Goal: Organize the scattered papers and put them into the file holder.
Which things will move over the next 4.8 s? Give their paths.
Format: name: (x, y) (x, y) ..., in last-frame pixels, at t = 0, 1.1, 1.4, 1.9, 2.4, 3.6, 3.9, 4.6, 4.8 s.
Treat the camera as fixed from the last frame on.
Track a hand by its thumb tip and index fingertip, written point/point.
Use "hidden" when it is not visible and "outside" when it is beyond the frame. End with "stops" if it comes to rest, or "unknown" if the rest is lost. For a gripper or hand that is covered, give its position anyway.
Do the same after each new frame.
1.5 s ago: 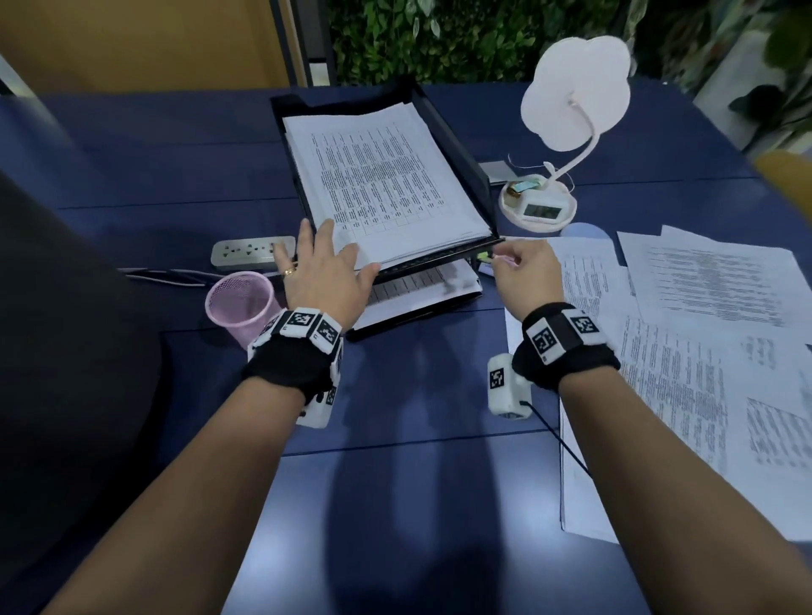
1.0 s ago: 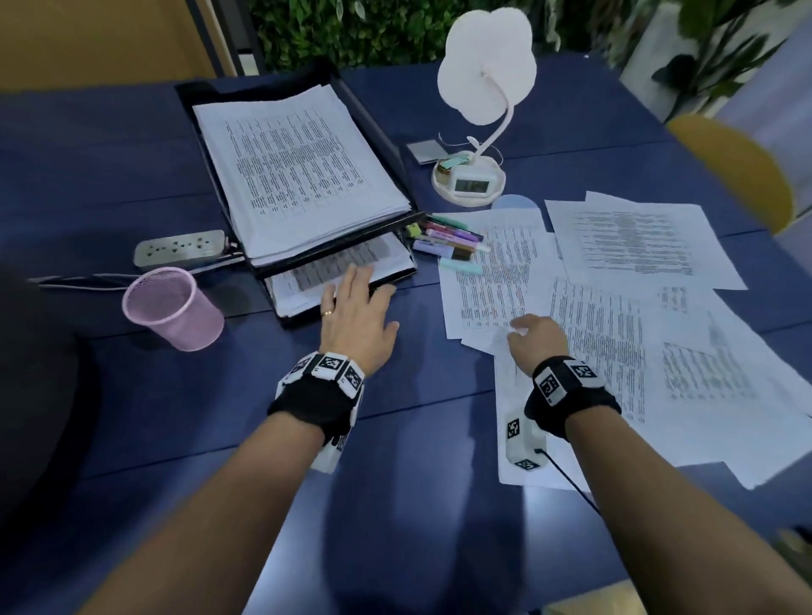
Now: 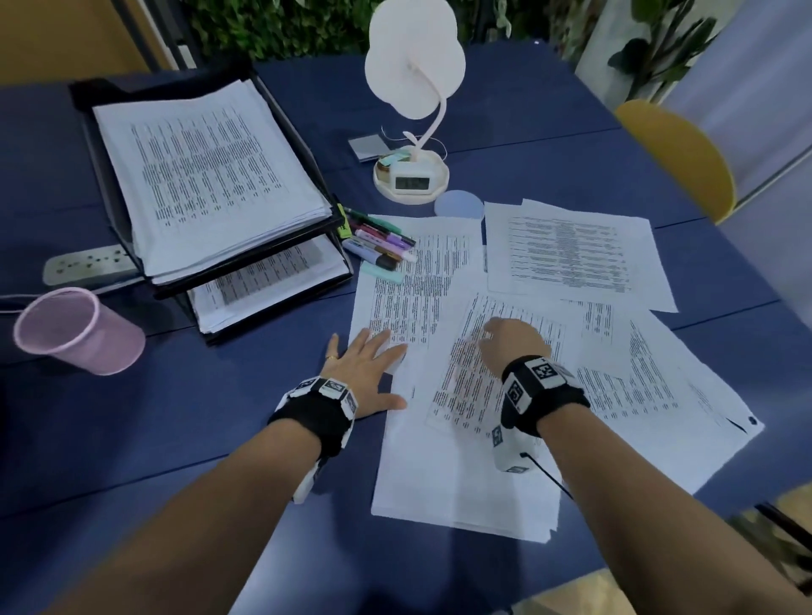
bunch of printed paper sheets: (412, 289) (376, 306) (373, 304) (359, 312) (355, 325) (330, 370) (318, 362) (338, 342) (344, 340)
bunch of printed paper sheets: (482, 374) (419, 414) (420, 416) (399, 432) (393, 461) stops
bunch of pens and highlighters: (378, 241) (378, 241) (378, 241) (378, 241) (378, 241) (375, 278) (373, 267) (404, 237) (402, 243)
left hand: (408, 399)/(404, 342) (350, 385)/(300, 354) (353, 394)/(316, 380) (310, 402)/(281, 375) (312, 349)/(296, 324) (302, 372)/(301, 361) (284, 367)/(288, 358) (320, 372)/(281, 345) (318, 374)/(279, 343)
right hand: (486, 339)/(484, 330) (449, 366)/(484, 325) (441, 369)/(477, 335) (426, 352)/(475, 331) (431, 363)/(477, 336) (356, 355)/(351, 326) (363, 325)/(351, 311) (398, 287)/(390, 265) (422, 294)/(416, 279)

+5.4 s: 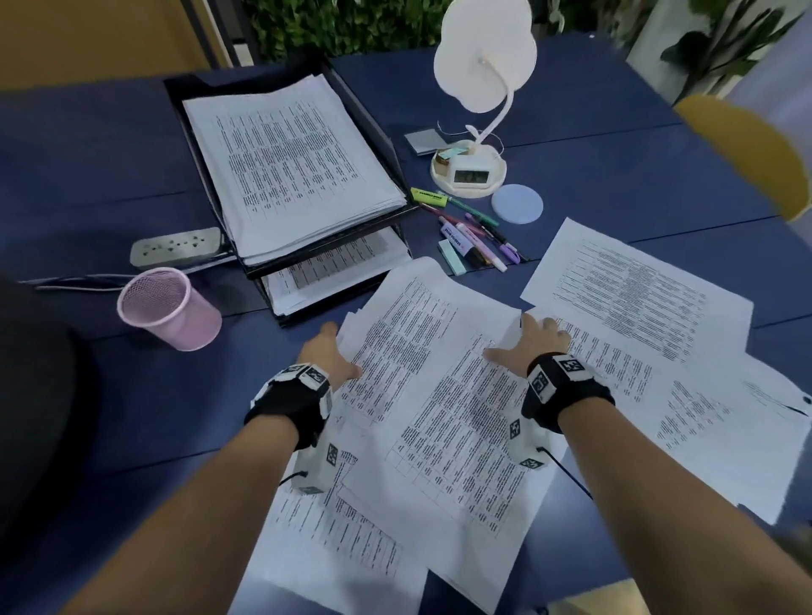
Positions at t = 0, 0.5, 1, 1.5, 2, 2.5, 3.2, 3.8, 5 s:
bunch of printed paper sheets: (400, 346) (400, 333) (422, 225) (403, 101) (400, 133) (380, 237) (396, 254) (386, 239) (399, 259)
left hand: (360, 369)/(337, 339) (342, 360)/(341, 349) (312, 263)/(311, 259) (277, 181)/(264, 152) (303, 221)/(253, 194) (318, 224)/(271, 201) (340, 265)/(320, 253) (326, 250)/(311, 231) (277, 252)/(276, 233)
right hand: (486, 350)/(529, 318) (471, 352)/(518, 320) (468, 351)/(520, 314) (475, 185)/(465, 182) (443, 230)/(454, 206) (438, 228)/(453, 197) (447, 238)/(459, 217) (440, 253)/(449, 231) (499, 247)/(501, 227)

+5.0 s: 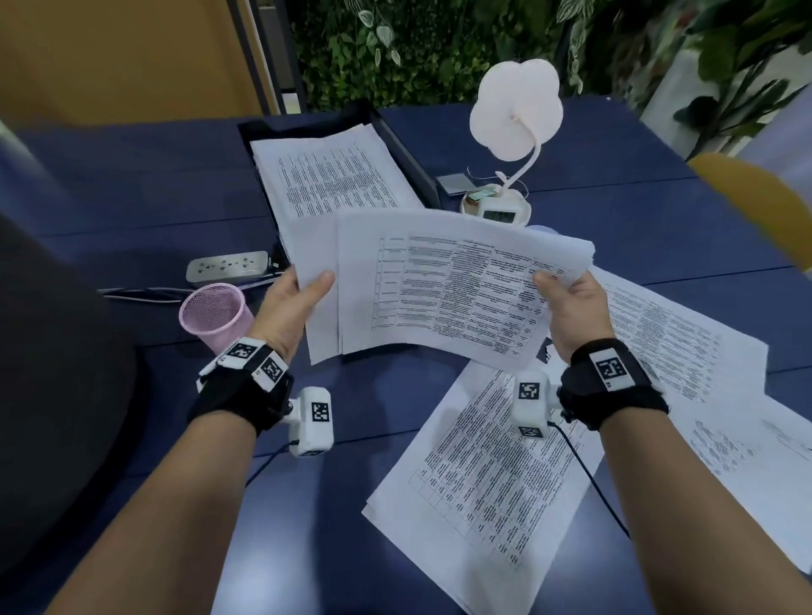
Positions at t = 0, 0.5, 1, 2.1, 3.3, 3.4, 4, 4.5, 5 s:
bunch of printed paper sheets: (441, 284) (430, 306) (426, 301) (407, 348) (372, 294) stops
bunch of printed paper sheets: (492, 472) (492, 472) (492, 472) (492, 472) (492, 472) (492, 472) (492, 472) (477, 427) (436, 414)
left hand: (335, 272)/(334, 256) (339, 270)/(333, 256) (342, 252)/(340, 245) (353, 358)/(343, 368) (322, 324)/(319, 317) (324, 332)/(320, 323) (433, 399)/(434, 373) (444, 429)/(440, 370) (406, 414)/(383, 362)
right hand: (531, 278)/(534, 261) (514, 285)/(527, 272) (502, 252)/(494, 253) (468, 341)/(469, 339) (429, 283)/(427, 272) (435, 284)/(435, 274) (547, 345)/(547, 338) (532, 361)/(566, 351) (545, 368)/(558, 356)

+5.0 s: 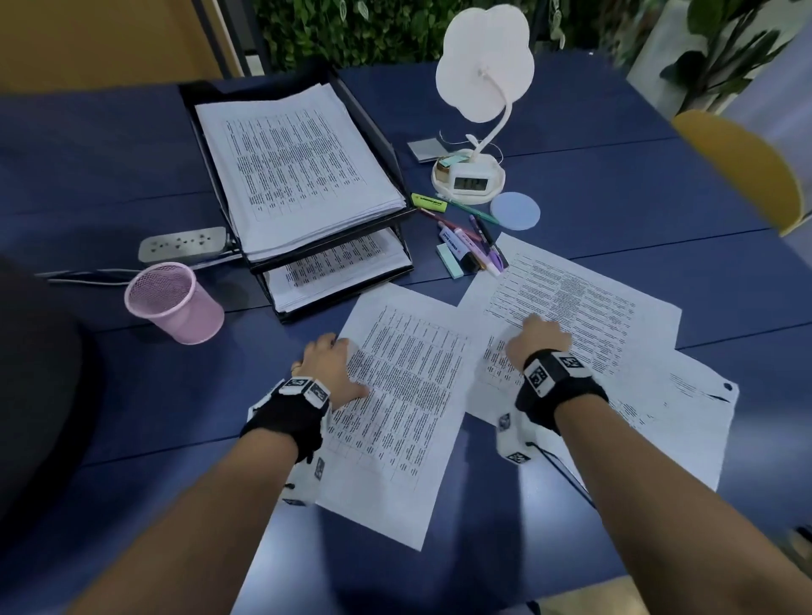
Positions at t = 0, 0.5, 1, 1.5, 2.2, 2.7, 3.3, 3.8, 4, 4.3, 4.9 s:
bunch of printed paper sheets: (400, 391) (411, 376) (407, 384) (418, 381) (412, 389) (397, 393) (395, 398) (399, 400) (395, 396) (384, 399) (414, 411)
left hand: (372, 392)/(349, 340) (384, 376)/(332, 344) (357, 379)/(311, 347) (368, 368)/(320, 347) (376, 398)/(328, 356) (358, 378)/(316, 368) (289, 350)/(283, 361) (274, 368)/(267, 369) (270, 383)/(264, 388) (315, 388)/(293, 403) (358, 414)/(336, 395)
right hand: (514, 340)/(529, 327) (490, 365)/(490, 373) (511, 340)/(520, 342) (516, 355)/(566, 327) (477, 381)/(507, 372) (487, 369)/(499, 380) (495, 369)/(501, 368) (515, 374)/(510, 383) (513, 372)/(505, 389) (475, 392)/(481, 403) (456, 393)/(492, 384)

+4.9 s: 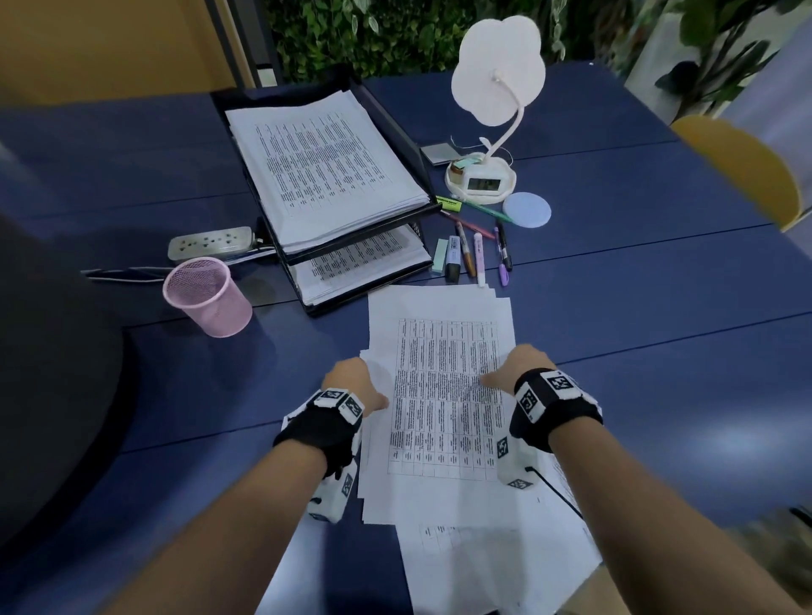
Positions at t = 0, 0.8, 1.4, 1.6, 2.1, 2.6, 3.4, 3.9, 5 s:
bunch of printed paper sheets: (441, 396) (455, 367) (441, 242) (448, 166) (427, 224) (441, 216) (415, 200) (424, 247) (415, 234)
left hand: (387, 400)/(363, 384) (396, 353)/(373, 351) (354, 249)/(325, 218) (344, 197)/(322, 155) (365, 223)/(329, 196) (373, 220)/(368, 192) (328, 199)/(338, 231) (338, 227)/(349, 232) (344, 231)/(331, 214)
right hand: (479, 380)/(513, 371) (493, 363)/(498, 349) (498, 243)/(504, 217) (506, 196)/(522, 159) (496, 225)/(506, 201) (500, 235)/(498, 213) (514, 180)/(496, 173) (550, 169)/(495, 198) (482, 239)/(484, 203)

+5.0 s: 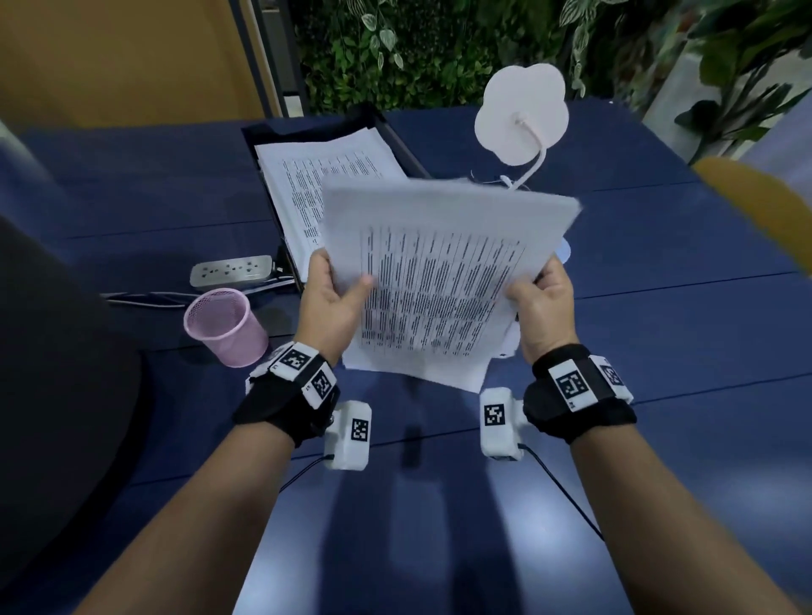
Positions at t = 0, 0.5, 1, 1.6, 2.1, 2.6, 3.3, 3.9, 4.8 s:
bunch of printed paper sheets: (438, 281) (430, 255) (412, 271) (407, 260) (434, 305) (426, 317) (423, 317) (430, 411) (411, 356)
left hand: (366, 275)/(355, 258) (361, 250)/(348, 224) (351, 283)/(347, 263) (348, 297)/(344, 281) (344, 319)/(344, 301) (348, 288)/(343, 276) (359, 274)/(349, 255) (356, 349)/(350, 334) (355, 367)/(356, 365)
right hand: (505, 289)/(508, 253) (490, 266)/(502, 228) (482, 305)/(484, 299) (504, 318)/(506, 300) (533, 293)/(534, 283) (522, 275)/(528, 264) (492, 278)/(483, 282) (496, 389)/(491, 388) (467, 348)/(462, 349)

